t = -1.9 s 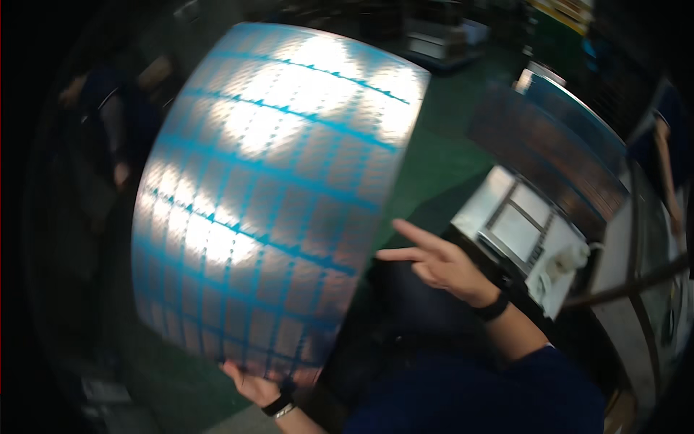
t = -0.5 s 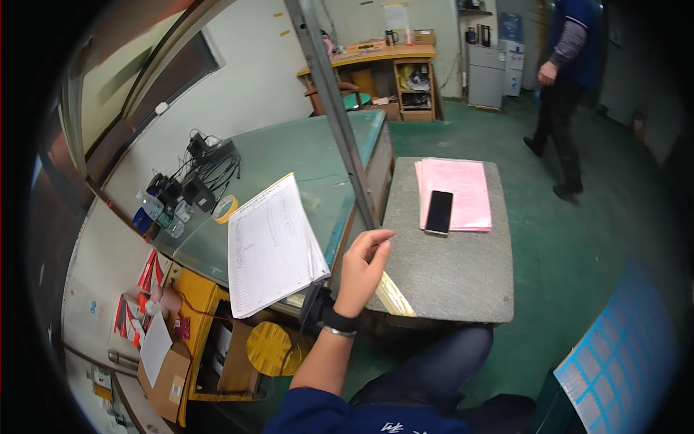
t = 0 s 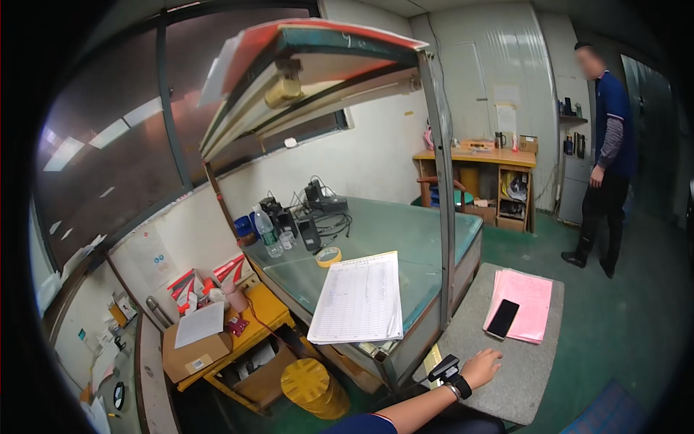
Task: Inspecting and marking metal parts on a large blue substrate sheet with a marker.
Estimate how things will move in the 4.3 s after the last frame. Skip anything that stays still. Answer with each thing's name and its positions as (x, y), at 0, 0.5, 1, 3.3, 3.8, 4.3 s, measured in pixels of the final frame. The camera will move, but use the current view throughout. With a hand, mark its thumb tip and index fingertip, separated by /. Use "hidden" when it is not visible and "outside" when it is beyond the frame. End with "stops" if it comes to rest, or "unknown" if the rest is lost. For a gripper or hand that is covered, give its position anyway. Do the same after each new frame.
blue patterned copper sheet: hidden outside hidden hidden (614, 404) (607, 413)
stack of white paper forms: (360, 298) (360, 298) (360, 298) (121, 376) hidden hidden
left hand: (499, 365)/(500, 356) (462, 299)/(465, 291) (492, 338)/(481, 322) (141, 387)/(140, 388) (108, 408)/(110, 413) (144, 329)/(137, 318)

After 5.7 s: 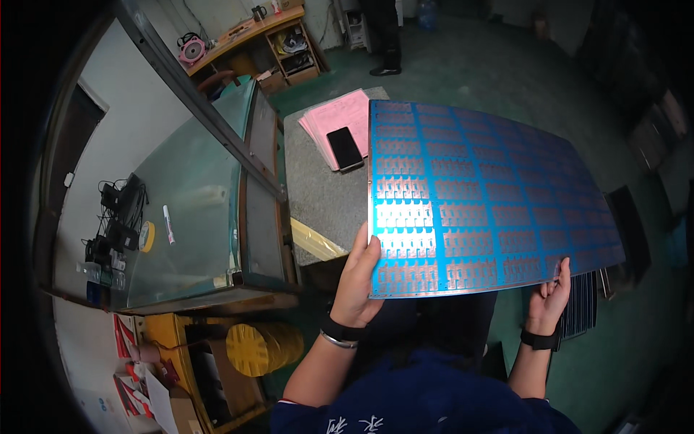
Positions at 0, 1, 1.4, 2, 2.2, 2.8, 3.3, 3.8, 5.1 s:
blue patterned copper sheet: (493, 201) (489, 206) (472, 221) (467, 240) (470, 231) (466, 210) (461, 210) (463, 216) (470, 213)
left hand: (375, 238)/(387, 217) (381, 245)/(389, 223) (364, 225)/(366, 202) (354, 250)/(353, 223) (356, 248)/(355, 220) (353, 255)/(344, 217) (348, 259)/(335, 218) (350, 267)/(339, 228) (355, 271)/(346, 229)
right hand: (570, 260)/(562, 268) (572, 264)/(565, 272) (567, 290)/(560, 295) (610, 293)/(601, 284) (606, 298)/(598, 288) (581, 280)/(570, 272) (572, 278)/(561, 269) (570, 282)/(560, 275) (565, 286)/(556, 291)

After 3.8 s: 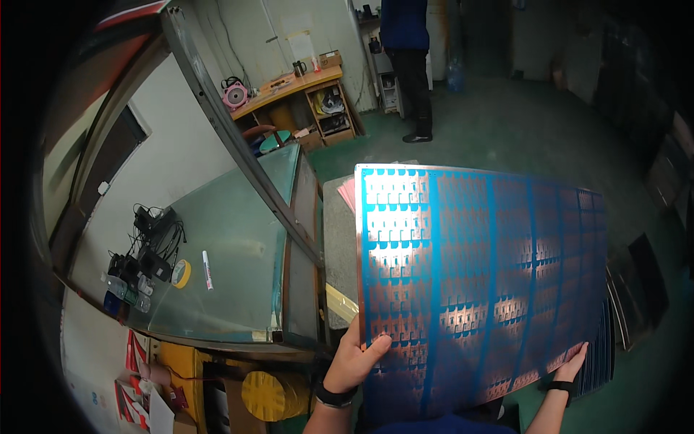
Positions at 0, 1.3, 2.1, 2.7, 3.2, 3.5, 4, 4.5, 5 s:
blue patterned copper sheet: (488, 291) (494, 288) (494, 291) (497, 293) (493, 293) (493, 295) (482, 310) (497, 316) (494, 315)
white chalk marker: hidden hidden hidden hidden hidden hidden hidden (585, 298) (415, 328)
left hand: (389, 338)/(380, 303) (392, 342)/(386, 305) (391, 349)/(386, 312) (390, 354)/(385, 316) (386, 353)/(381, 315) (386, 355)/(382, 320) (386, 349)/(385, 318) (390, 351)/(392, 321) (395, 351)/(398, 318)
right hand: (586, 342)/(577, 336) (581, 347)/(572, 351) (580, 350)/(570, 354) (578, 351)/(569, 353) (576, 351)/(569, 349) (574, 352)/(567, 350) (585, 370)/(583, 368) (577, 305)/(585, 289) (424, 338)/(424, 326)

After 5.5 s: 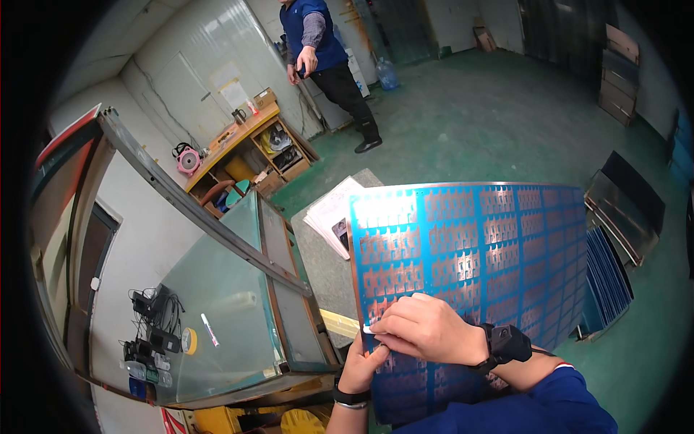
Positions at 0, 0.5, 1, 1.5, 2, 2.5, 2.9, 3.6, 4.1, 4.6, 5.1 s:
blue patterned copper sheet: (477, 288) (479, 289) (476, 294) (468, 286) (498, 222) (579, 237) (577, 253) (533, 257) (524, 267) (534, 256) (566, 249)
white chalk marker: (371, 329) (376, 333) (485, 156) (611, 240) hidden hidden hidden hidden hidden hidden hidden
left hand: (386, 348)/(380, 318) (386, 349)/(382, 320) (386, 347)/(381, 320) (378, 332)/(375, 307) (426, 297)/(421, 272) (406, 288)/(430, 262) (451, 287)/(471, 266) (455, 294)/(467, 272) (446, 285)/(454, 268) (454, 280)/(459, 259) (456, 278)/(470, 263)
right hand: (386, 336)/(384, 329) (391, 339)/(390, 332) (494, 163)/(495, 161) (617, 236)/(613, 227) (596, 291)/(574, 285) (648, 319)/(642, 303) (652, 328)/(646, 308) (626, 348)/(611, 338) (611, 336)/(608, 324) (631, 342)/(615, 324) (609, 334)/(604, 315)

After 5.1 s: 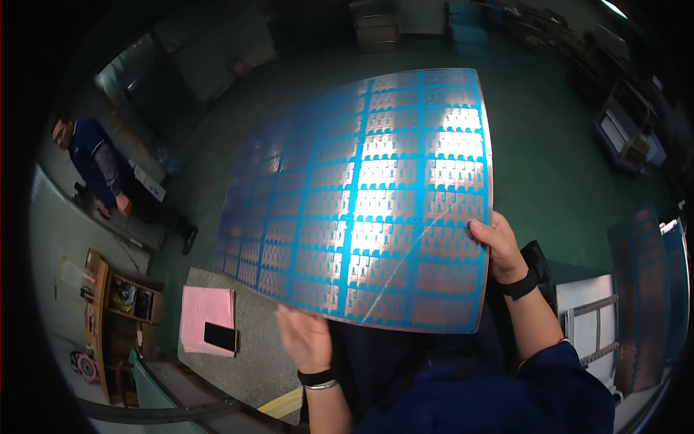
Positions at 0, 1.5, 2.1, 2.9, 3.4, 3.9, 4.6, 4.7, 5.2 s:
blue patterned copper sheet: (358, 201) (370, 228) (375, 229) (377, 227) (378, 228) (377, 224) (373, 228) (377, 230) (385, 239)
left hand: (291, 309)/(294, 287) (271, 326)/(272, 306) (272, 325)/(275, 306) (270, 326)/(274, 307) (269, 329)/(274, 310) (270, 328)/(274, 309) (227, 350)/(224, 336) (230, 348)/(225, 331) (237, 342)/(229, 323)
right hand: (477, 220)/(456, 210) (487, 203)/(467, 200) (485, 204)/(466, 202) (487, 206)/(468, 204) (489, 207)/(468, 203) (490, 209)/(471, 204) (551, 216)/(535, 208) (553, 216)/(537, 211) (549, 220)/(534, 218)

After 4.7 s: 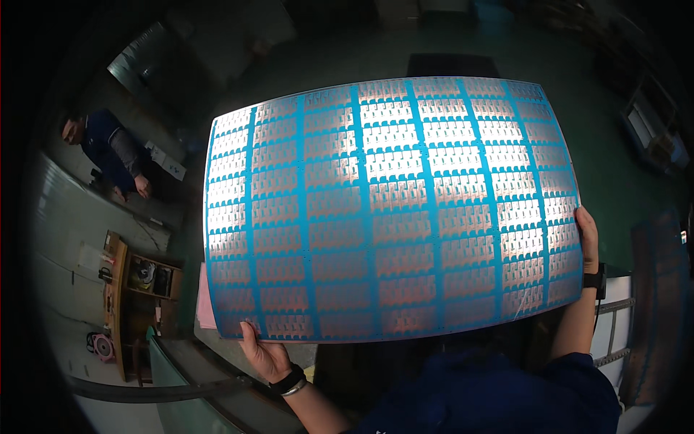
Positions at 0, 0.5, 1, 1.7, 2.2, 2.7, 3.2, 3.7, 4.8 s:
blue patterned copper sheet: (396, 209) (404, 219) (378, 218) (358, 216) (352, 219) (371, 260) (395, 279) (392, 281) (397, 268)
dark grid-patterned sheet: (594, 264) (594, 264) (594, 264) (594, 264) (594, 264) (594, 264) (594, 264) (565, 243) (554, 255)
left hand: (240, 327)/(236, 310) (248, 322)/(241, 302) (254, 322)/(244, 305) (256, 318)/(246, 303) (260, 317)/(249, 302) (266, 337)/(267, 323) (274, 346)/(285, 335) (276, 354)/(280, 350) (330, 318)/(329, 307)
right hand: (580, 207)/(564, 199) (575, 210)/(560, 206) (575, 208)/(560, 210) (573, 207)/(558, 210) (569, 208)/(552, 207) (521, 237)/(510, 235) (498, 253)/(489, 257) (581, 279)/(576, 264) (597, 269)/(593, 270)

